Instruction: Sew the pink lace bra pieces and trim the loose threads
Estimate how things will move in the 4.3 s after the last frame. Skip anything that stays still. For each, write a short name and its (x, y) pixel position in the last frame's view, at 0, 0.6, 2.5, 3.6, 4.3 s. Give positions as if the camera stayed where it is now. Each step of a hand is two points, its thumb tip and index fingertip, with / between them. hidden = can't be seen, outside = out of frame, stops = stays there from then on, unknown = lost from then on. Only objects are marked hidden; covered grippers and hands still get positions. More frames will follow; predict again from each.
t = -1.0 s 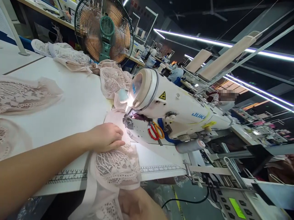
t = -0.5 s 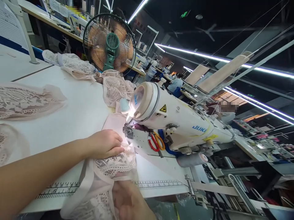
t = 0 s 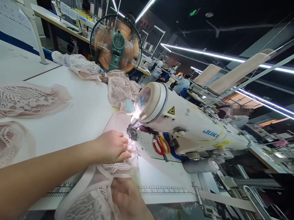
pink lace bra piece: (108, 171) (103, 169) (103, 169) (104, 165) (107, 167)
left hand: (131, 155)/(121, 153) (123, 155)/(124, 142) (125, 154)/(121, 152) (125, 148)/(123, 136) (126, 155)/(128, 156)
right hand: (120, 202)/(102, 168) (114, 174)/(102, 158) (133, 167)/(124, 163) (131, 159)/(124, 158) (131, 158)/(125, 154)

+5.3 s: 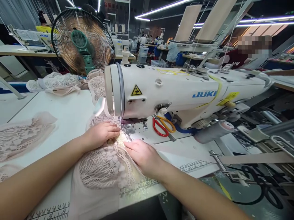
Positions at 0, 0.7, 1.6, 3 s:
pink lace bra piece: (105, 156) (100, 146) (109, 154) (111, 143)
left hand: (115, 138)/(120, 135) (124, 159)/(122, 160) (110, 140)/(114, 141) (108, 162)/(104, 130)
right hand: (130, 155)/(123, 151) (132, 155)/(126, 157) (128, 157)/(124, 153) (135, 154)/(127, 144)

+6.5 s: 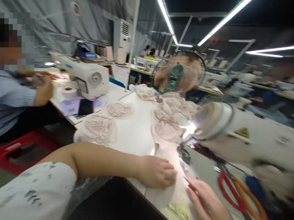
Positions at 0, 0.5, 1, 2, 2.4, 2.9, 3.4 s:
pink lace bra piece: (165, 137) (184, 138) (181, 127) (178, 114) (174, 111) (165, 110) (174, 113)
left hand: (167, 189)/(168, 181) (168, 176)/(176, 180) (167, 161)/(175, 167) (170, 148)/(179, 155) (172, 142)/(177, 148) (170, 130)/(162, 121) (174, 121)/(168, 111)
right hand: (189, 190)/(182, 179) (188, 188)/(180, 185) (190, 186)/(180, 181) (183, 181)/(178, 156) (181, 181)/(178, 154) (180, 174)/(177, 159) (181, 169)/(178, 160)

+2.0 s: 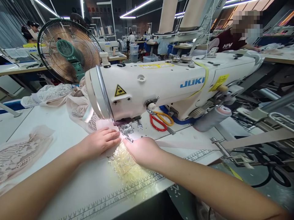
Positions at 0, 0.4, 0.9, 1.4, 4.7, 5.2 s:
pink lace bra piece: (84, 113) (82, 111) (91, 108) (107, 100) (73, 105) (73, 105)
left hand: (112, 145)/(122, 141) (110, 135)/(119, 134) (104, 124)/(95, 120) (106, 109)/(97, 103) outside unknown
right hand: (138, 156)/(125, 139) (138, 158)/(124, 138) (135, 152)/(127, 141) (131, 149)/(128, 141) unknown

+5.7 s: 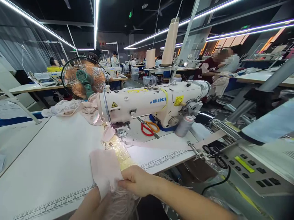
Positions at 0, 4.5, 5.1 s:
pink lace bra piece: (113, 193) (103, 174) (102, 165)
left hand: (116, 187)/(117, 186) (121, 150)/(118, 150) (119, 148)/(116, 142)
right hand: (119, 186)/(126, 188) (103, 172)/(99, 162) (103, 166)/(102, 163)

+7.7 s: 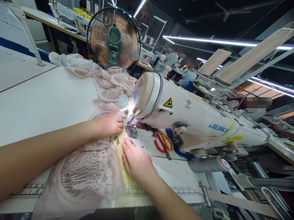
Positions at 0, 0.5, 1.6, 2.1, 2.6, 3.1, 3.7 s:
pink lace bra piece: (94, 150) (98, 146) (104, 147) (108, 146) (108, 145) (109, 140) (110, 133)
right hand: (124, 153)/(122, 143) (163, 143)/(162, 145) (123, 159)/(121, 148) (127, 157)/(125, 145) (128, 152)/(126, 142) (136, 162)/(128, 155) (134, 159)/(125, 145)

